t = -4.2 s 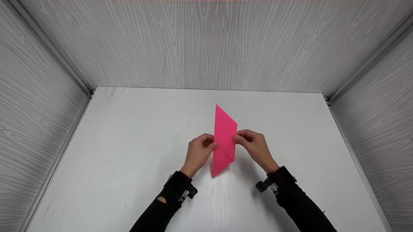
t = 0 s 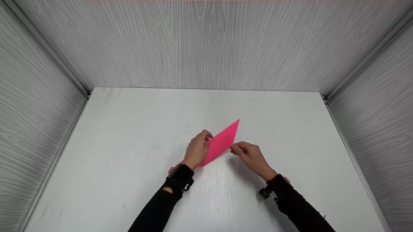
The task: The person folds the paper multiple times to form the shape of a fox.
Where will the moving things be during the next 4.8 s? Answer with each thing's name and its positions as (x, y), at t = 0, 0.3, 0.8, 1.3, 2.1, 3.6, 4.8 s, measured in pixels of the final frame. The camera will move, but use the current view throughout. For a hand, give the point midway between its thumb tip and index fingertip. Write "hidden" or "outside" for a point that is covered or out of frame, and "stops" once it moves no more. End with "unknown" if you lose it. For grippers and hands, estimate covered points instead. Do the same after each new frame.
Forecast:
pink folded paper: (219, 144) (214, 152) (217, 157) (220, 160) (220, 158) (221, 151) (222, 152)
left hand: (209, 136) (209, 141) (213, 145) (215, 149) (213, 148) (216, 154) (216, 155)
right hand: (228, 146) (228, 146) (227, 143) (226, 145) (228, 146) (244, 141) (236, 153)

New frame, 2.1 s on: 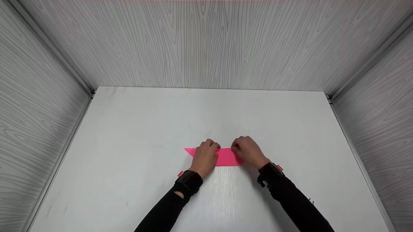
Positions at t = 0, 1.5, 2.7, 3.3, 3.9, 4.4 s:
right hand: (230, 146) (246, 141) (238, 153) (233, 157) (228, 160) (226, 162)

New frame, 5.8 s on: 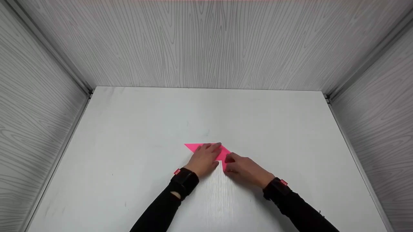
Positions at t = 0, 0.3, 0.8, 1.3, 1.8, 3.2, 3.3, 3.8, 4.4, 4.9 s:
right hand: (225, 169) (225, 172) (226, 173) (227, 173) (226, 173) (226, 144) (225, 144) (224, 142) (228, 146) (235, 152)

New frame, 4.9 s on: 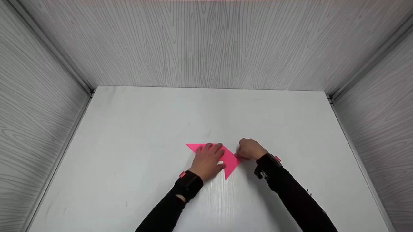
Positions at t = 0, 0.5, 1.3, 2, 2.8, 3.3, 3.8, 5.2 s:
right hand: (237, 153) (243, 156) (233, 149) (229, 148) (229, 149) (229, 148) (228, 147) (234, 151)

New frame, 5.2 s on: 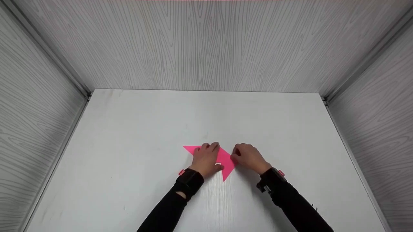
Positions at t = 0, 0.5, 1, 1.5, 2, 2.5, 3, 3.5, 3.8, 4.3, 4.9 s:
left hand: (219, 153) (221, 152) (216, 151) (199, 147) (199, 146) (197, 147) (197, 144) (198, 140) (204, 146) (212, 153) (217, 158)
right hand: (231, 153) (221, 151) stops

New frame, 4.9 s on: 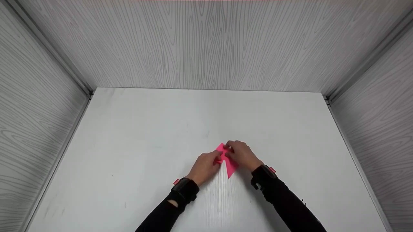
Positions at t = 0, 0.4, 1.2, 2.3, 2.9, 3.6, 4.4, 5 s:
left hand: (218, 157) (220, 159) (221, 160) (219, 172) (219, 173) (215, 163) (211, 149) (215, 143)

